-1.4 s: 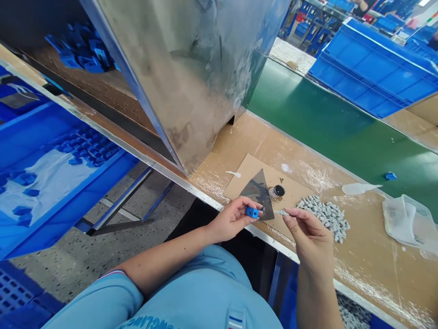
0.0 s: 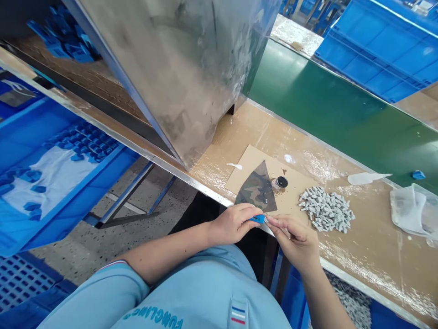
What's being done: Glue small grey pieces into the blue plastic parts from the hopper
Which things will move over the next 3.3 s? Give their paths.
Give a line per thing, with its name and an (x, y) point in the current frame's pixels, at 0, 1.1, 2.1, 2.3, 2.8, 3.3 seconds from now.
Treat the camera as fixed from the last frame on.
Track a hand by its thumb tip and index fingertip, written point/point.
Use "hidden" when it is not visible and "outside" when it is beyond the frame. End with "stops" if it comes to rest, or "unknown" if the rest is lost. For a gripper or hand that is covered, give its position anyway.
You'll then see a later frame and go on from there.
blue plastic part: (258, 218) (261, 235) (262, 227) (264, 228) (269, 222) (334, 165)
left hand: (260, 225)/(266, 220) (259, 243)/(258, 238) (259, 233)/(257, 228) (261, 234)/(261, 228) (258, 221)/(268, 217) (255, 192)/(259, 185)
right hand: (271, 223)/(267, 223) (269, 240)/(269, 253) (266, 231)/(267, 245) (268, 232)/(267, 243) (272, 232)/(267, 225) (327, 165)/(327, 165)

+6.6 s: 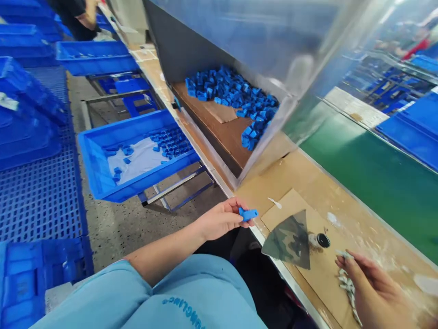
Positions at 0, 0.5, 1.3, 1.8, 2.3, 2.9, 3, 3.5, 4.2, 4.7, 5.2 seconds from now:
blue plastic part: (248, 215) (289, 235) (288, 243) (291, 243) (297, 251) (300, 257) (300, 258) (295, 262) (291, 276) (294, 277) (295, 280)
small grey piece: hidden (339, 254) (332, 245) (340, 254) (310, 258) (310, 260) (309, 261) (306, 271) hidden hidden hidden
left hand: (247, 221)/(247, 210) (297, 245)/(289, 240) (290, 251)/(299, 245) (291, 250)/(297, 244) (295, 256)/(305, 252) (298, 261)/(309, 258) (297, 262)/(309, 260) (296, 268)/(296, 265) (291, 285)/(288, 283) (297, 285)/(291, 283) (301, 286)/(291, 285)

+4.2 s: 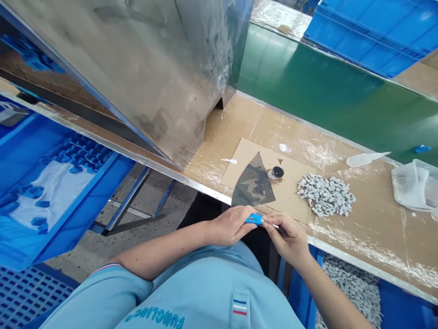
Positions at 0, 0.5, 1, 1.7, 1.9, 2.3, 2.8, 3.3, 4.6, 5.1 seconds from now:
blue plastic part: (254, 219) (258, 220) (259, 222) (260, 218) (258, 213) (263, 209) (357, 117) (354, 121) stops
left hand: (256, 226)/(256, 224) (258, 225)/(257, 223) (261, 224)/(258, 225) (261, 221)/(257, 221) (260, 217)/(260, 213) (259, 213)/(262, 205) (247, 180)/(250, 175) (247, 181)/(250, 178) (153, 111)/(153, 100) (155, 117)/(151, 107)
right hand: (266, 222)/(265, 224) (267, 222)/(267, 233) (268, 224)/(267, 236) (268, 219)/(265, 227) (267, 215)/(262, 216) (265, 217)/(265, 208) (329, 129)/(329, 134) (331, 138)/(332, 138) unknown

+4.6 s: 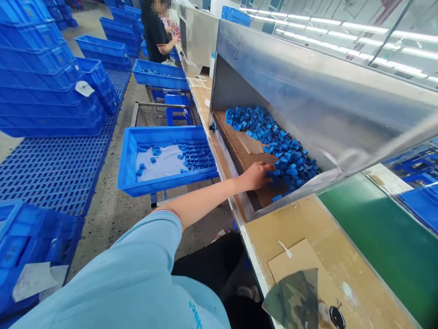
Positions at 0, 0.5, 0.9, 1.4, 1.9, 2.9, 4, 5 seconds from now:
blue plastic part: hidden hidden (247, 210) (305, 309) (305, 312) (302, 307) (303, 307) (309, 321)
left hand: (267, 178)/(273, 173) (264, 180)/(268, 175) (254, 203)/(251, 193) (311, 327)/(309, 298) outside/(311, 314) (305, 323)/(309, 314) (306, 321)/(311, 310) outside/(317, 326)

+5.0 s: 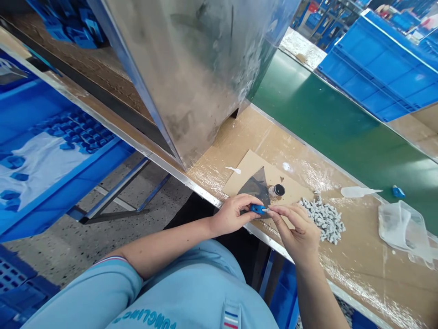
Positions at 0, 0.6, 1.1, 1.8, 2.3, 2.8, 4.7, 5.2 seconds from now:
blue plastic part: (258, 209) (256, 215) (253, 227) (258, 229) (258, 229) (259, 226) (307, 146) (337, 135)
small grey piece: (266, 210) (266, 218) (263, 228) hidden hidden hidden hidden hidden
left hand: (259, 215)/(264, 208) (259, 220)/(264, 215) (256, 231)/(257, 229) (260, 231)/(258, 234) (258, 229)/(254, 231) (260, 227)/(257, 230) (297, 152)/(297, 148) (320, 134)/(315, 126)
right hand: (271, 211)/(268, 211) (271, 222)/(268, 221) (266, 231)/(260, 231) (268, 231)/(264, 240) (267, 228)/(262, 239) (267, 227)/(261, 234) unknown

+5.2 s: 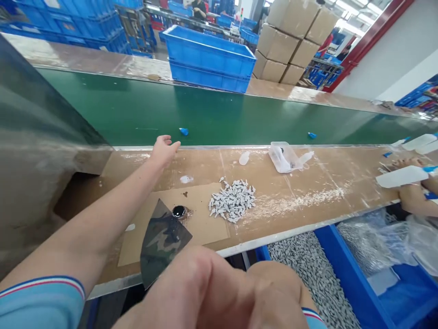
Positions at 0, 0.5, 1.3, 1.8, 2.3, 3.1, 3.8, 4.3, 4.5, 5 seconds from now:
blue plastic part: hidden hidden hidden hidden outside (140, 261) (140, 253) stops
small grey piece: hidden hidden hidden hidden (164, 239) (167, 236) (177, 218) (177, 213) (174, 213) (173, 214)
left hand: (179, 142)/(172, 137) (116, 257)/(125, 246) outside outside outside (143, 268)/(142, 252) (145, 259)/(146, 247) (144, 256)/(151, 242) (143, 254)/(152, 234) (147, 259)/(148, 242)

